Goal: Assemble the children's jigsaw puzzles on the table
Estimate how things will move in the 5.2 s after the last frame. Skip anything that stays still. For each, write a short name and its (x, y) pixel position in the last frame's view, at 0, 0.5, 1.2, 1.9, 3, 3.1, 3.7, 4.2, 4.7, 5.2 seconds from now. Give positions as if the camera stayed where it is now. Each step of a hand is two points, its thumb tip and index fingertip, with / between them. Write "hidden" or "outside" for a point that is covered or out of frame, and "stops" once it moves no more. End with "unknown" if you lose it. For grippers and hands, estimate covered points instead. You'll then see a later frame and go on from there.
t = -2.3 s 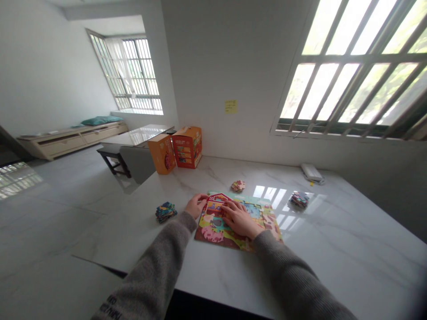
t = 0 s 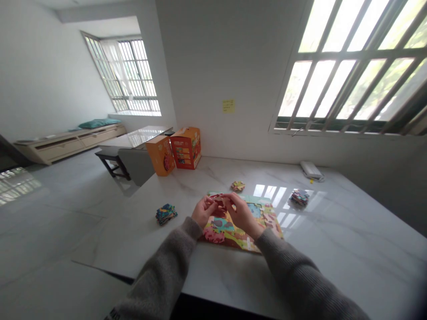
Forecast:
pink and brown jigsaw piece: (220, 204) (219, 199) (218, 207) (232, 212) (248, 213) (247, 212) (261, 227) (267, 226) (266, 218) (266, 222)
left hand: (218, 203)/(212, 204) (218, 203)/(216, 207) (216, 200)/(214, 198) (235, 213)/(232, 213) (244, 223)/(241, 212) (241, 218)/(239, 210) (252, 224)/(255, 222) (258, 225)/(260, 225) (263, 218)/(257, 218) (262, 220)/(258, 211)
right hand: (226, 201)/(221, 198) (227, 199)/(224, 198) (224, 207)/(229, 209) (235, 213)/(232, 214) (253, 212)/(257, 216) (251, 213)/(255, 218) (275, 218)/(270, 218) (275, 223)/(270, 221) (271, 221)/(266, 213) (270, 220)/(267, 218)

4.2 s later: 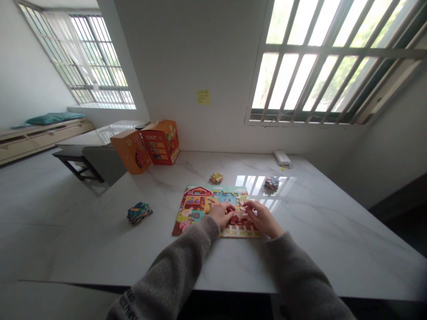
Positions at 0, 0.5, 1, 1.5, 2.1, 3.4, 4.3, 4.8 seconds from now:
pink and brown jigsaw piece: (240, 212) (238, 205) (237, 208) (236, 214) (230, 210) (238, 203) (239, 206) (239, 206)
left hand: (234, 212)/(235, 212) (236, 206)/(232, 206) (235, 207)/(233, 200) (233, 212)/(231, 211) (226, 207)/(230, 203) (234, 198)/(237, 199) (235, 209)/(236, 204) (236, 209)/(235, 205)
right hand: (248, 209)/(243, 208) (243, 207)/(239, 201) (242, 206)/(240, 205) (242, 208)/(239, 208) (250, 201)/(246, 201) (254, 202)/(250, 201) (247, 213)/(242, 213) (246, 212)/(242, 213)

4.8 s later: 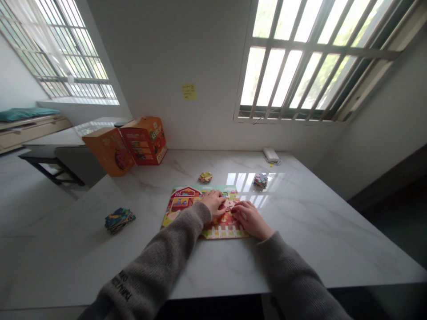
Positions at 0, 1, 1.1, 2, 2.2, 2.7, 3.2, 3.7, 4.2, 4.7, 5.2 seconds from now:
pink and brown jigsaw piece: (229, 206) (229, 205) (229, 205) (230, 217) (230, 217) (230, 217) (229, 211) (230, 208) (223, 197) (216, 198) (219, 200)
left hand: (225, 209)/(225, 205) (222, 210)/(224, 203) (222, 210)/(224, 203) (222, 223)/(226, 219) (221, 223)/(226, 219) (223, 223)/(227, 219) (220, 216)/(222, 210) (230, 217)/(230, 209) (223, 201)/(220, 195) (216, 200)/(213, 196) (219, 202)/(217, 197)
right hand: (236, 212)/(231, 213) (237, 212)/(232, 214) (237, 212)/(232, 213) (238, 211)/(233, 211) (238, 211)/(233, 212) (238, 211)/(233, 212) (238, 212)/(233, 211) (235, 203)/(235, 197) (235, 195)/(233, 192) (239, 203)/(234, 203) (232, 204)/(229, 195)

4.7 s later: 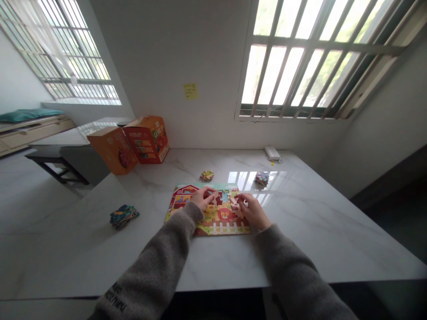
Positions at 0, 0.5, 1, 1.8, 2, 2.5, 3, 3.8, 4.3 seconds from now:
pink and brown jigsaw piece: (217, 195) (219, 196) (243, 197) (253, 206) stops
yellow-green jigsaw piece: (207, 175) (207, 175) (207, 175) (207, 175) (207, 175) (207, 174) (193, 188) (217, 189) (207, 208)
left hand: (217, 197)/(214, 193) (220, 199)/(218, 195) (205, 188)/(206, 186) (188, 194)/(190, 193) (189, 195)/(191, 194) (188, 193)/(190, 193) (186, 187)/(191, 194) (193, 193)/(196, 197) (193, 195)/(194, 196)
right hand: (240, 200)/(235, 200) (232, 201)/(230, 192) (248, 196)/(245, 192) (230, 192)/(227, 191) (211, 180)/(211, 178) (208, 176)/(211, 173) (193, 195)/(195, 185) (222, 188)/(222, 185) (213, 207)/(212, 204)

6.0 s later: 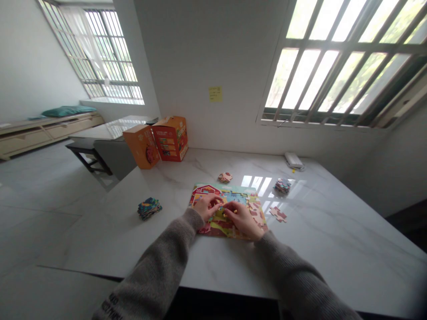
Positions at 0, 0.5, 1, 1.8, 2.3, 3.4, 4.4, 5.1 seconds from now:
yellow-green jigsaw piece: (220, 212) (219, 213) (220, 213) (226, 208) (226, 211) (237, 198) (245, 200) (244, 199)
left hand: (219, 205)/(223, 201) (225, 248)/(227, 237) (227, 251)/(228, 236) (218, 223)/(222, 216) (220, 216)/(222, 211) (235, 204)/(237, 199) (243, 200)/(244, 198) (241, 200)/(243, 198)
right hand: (225, 210)/(223, 210) (225, 212)/(222, 209) (225, 211)/(222, 208) (230, 204)/(229, 204) (230, 206)/(228, 205) (263, 200)/(257, 199) (253, 205)/(247, 198) (250, 204)/(247, 199)

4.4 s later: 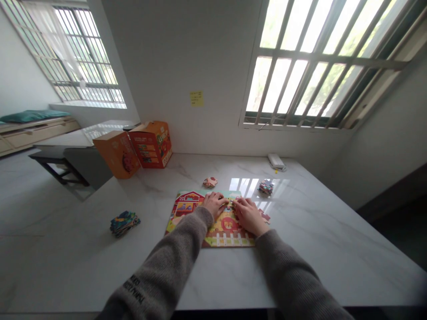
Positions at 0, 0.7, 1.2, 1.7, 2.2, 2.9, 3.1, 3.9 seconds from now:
left hand: (227, 205)/(229, 203) (225, 205)/(228, 203) (226, 206)/(229, 205) (224, 205)/(228, 204) (214, 210)/(217, 208) (176, 205)/(177, 198) (178, 205)/(178, 197) (177, 202)/(180, 197)
right hand: (237, 209)/(231, 203) (235, 209)/(231, 203) (234, 210)/(231, 203) (233, 210)/(231, 203) (233, 210)/(231, 204) (233, 207)/(231, 202) (223, 196)/(221, 193) (206, 184)/(211, 182)

